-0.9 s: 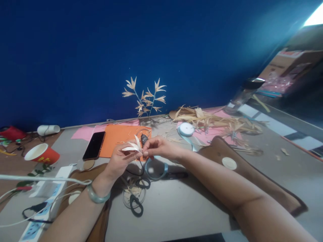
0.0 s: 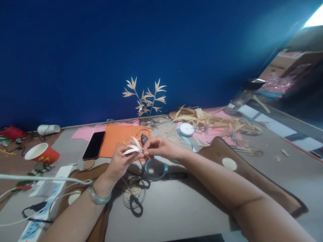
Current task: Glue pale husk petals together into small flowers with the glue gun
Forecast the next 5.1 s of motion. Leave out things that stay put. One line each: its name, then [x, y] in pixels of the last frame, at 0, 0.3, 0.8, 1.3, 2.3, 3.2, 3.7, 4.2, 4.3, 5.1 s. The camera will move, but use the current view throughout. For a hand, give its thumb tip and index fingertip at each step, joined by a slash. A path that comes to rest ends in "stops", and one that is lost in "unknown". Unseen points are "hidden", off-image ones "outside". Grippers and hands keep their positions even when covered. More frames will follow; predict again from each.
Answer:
pale husk flower: [135, 148] [135, 148] [134, 146] [137, 149] [137, 150] [136, 147] [121, 134] [118, 131] [119, 131] [122, 132]
left hand: [143, 154]/[143, 154] [144, 155]/[144, 156] [141, 152]/[139, 157] [141, 153]/[141, 156] [139, 155]/[142, 154] [139, 151]/[141, 153] [129, 138]/[128, 140] [125, 135]/[124, 136] [126, 136]/[124, 137] [128, 137]/[126, 139]
right hand: [144, 154]/[144, 153] [145, 154]/[145, 154] [143, 154]/[144, 151] [142, 149]/[142, 150] [142, 148]/[143, 151] [143, 147]/[140, 150] [143, 151]/[140, 148] [141, 173]/[145, 179] [139, 177]/[145, 182] [138, 187]/[139, 191]

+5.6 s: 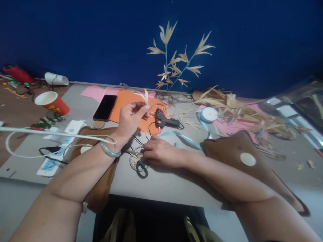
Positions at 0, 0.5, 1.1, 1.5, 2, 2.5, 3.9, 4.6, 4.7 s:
pale husk flower: [144, 97] [144, 97] [158, 111] [158, 111] [160, 115] [160, 115] [161, 120] [161, 118] [161, 117]
single pale husk petal: hidden [153, 136] [169, 113] [168, 116] [166, 120] [168, 116] [173, 112] stops
left hand: [151, 105]/[147, 106] [151, 106]/[148, 107] [163, 119]/[159, 122] [162, 119]/[158, 122] [164, 123]/[161, 124] [165, 122]/[163, 123] [160, 126]/[159, 123] [162, 124]/[161, 127] [163, 124]/[161, 127]
right hand: [146, 159]/[148, 161] [156, 132]/[158, 132] [172, 110]/[175, 113] [169, 117]/[171, 113] [166, 123]/[162, 124] [171, 119]/[170, 123] stops

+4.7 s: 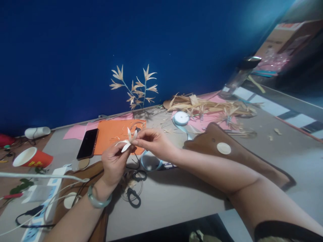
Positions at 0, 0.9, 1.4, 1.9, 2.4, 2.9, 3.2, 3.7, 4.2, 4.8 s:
pale husk flower: [128, 142] [123, 138] [115, 134] [107, 128] [111, 128] [112, 129] [112, 129] stops
single pale husk petal: [135, 134] [131, 133] [124, 129] [114, 124] [118, 124] stops
black hot glue gun: [138, 130] [138, 130] [141, 137] [141, 121] [130, 134] [130, 134] [129, 134] [129, 134] [133, 132] [133, 133]
left hand: [132, 146]/[132, 149] [129, 142]/[128, 143] [124, 138]/[122, 139] [115, 132]/[114, 134] [118, 134]/[117, 134] stops
right hand: [132, 143]/[134, 144] [136, 134]/[136, 136] [150, 139]/[146, 134] [141, 129]/[142, 126] [132, 142]/[133, 139] [133, 142]/[138, 145] [131, 142]/[140, 147] [131, 142]/[140, 147] [132, 142]/[138, 144] [132, 142]/[137, 144]

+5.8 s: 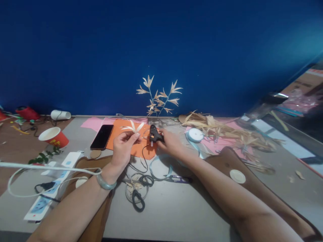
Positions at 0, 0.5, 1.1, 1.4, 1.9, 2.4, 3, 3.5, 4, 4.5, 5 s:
pale husk flower: [131, 128] [141, 136] [147, 141] [148, 143] [148, 145] [150, 145] [150, 148] [149, 148] stops
single pale husk petal: [140, 127] [151, 135] [155, 138] [156, 138] [156, 139] [158, 140] [158, 141] [157, 141] [159, 139] [156, 141] [155, 142]
left hand: [139, 133]/[137, 135] [148, 141]/[146, 142] [154, 147]/[151, 149] [153, 149]/[151, 151] [151, 150]/[150, 150] [151, 151]/[150, 150] [150, 152]/[149, 154] [150, 152]/[147, 155] [150, 151]/[147, 155] [149, 152]/[146, 155] [149, 153]/[147, 154]
right hand: [159, 140]/[159, 133] [153, 141]/[150, 140] [153, 142]/[154, 148] [154, 142]/[155, 148] [153, 143]/[154, 149] [155, 144]/[158, 151] [156, 144]/[161, 154] [155, 146]/[160, 154] [158, 144]/[160, 151] [155, 147]/[157, 152] [155, 147]/[157, 153]

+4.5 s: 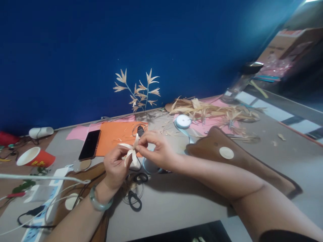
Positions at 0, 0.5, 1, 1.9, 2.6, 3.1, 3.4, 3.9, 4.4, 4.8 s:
left hand: [134, 152]/[132, 155] [134, 153]/[132, 154] [134, 153]/[134, 150] [134, 153]/[134, 152] [134, 151]/[136, 155] [132, 151]/[135, 152] stops

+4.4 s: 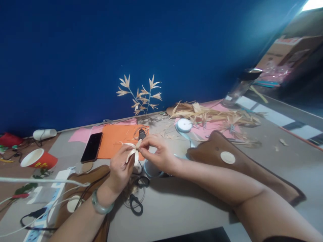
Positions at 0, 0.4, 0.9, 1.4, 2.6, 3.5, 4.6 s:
pale husk flower: [134, 151] [134, 150] [133, 149] [133, 149] [134, 152] [129, 146] [130, 146]

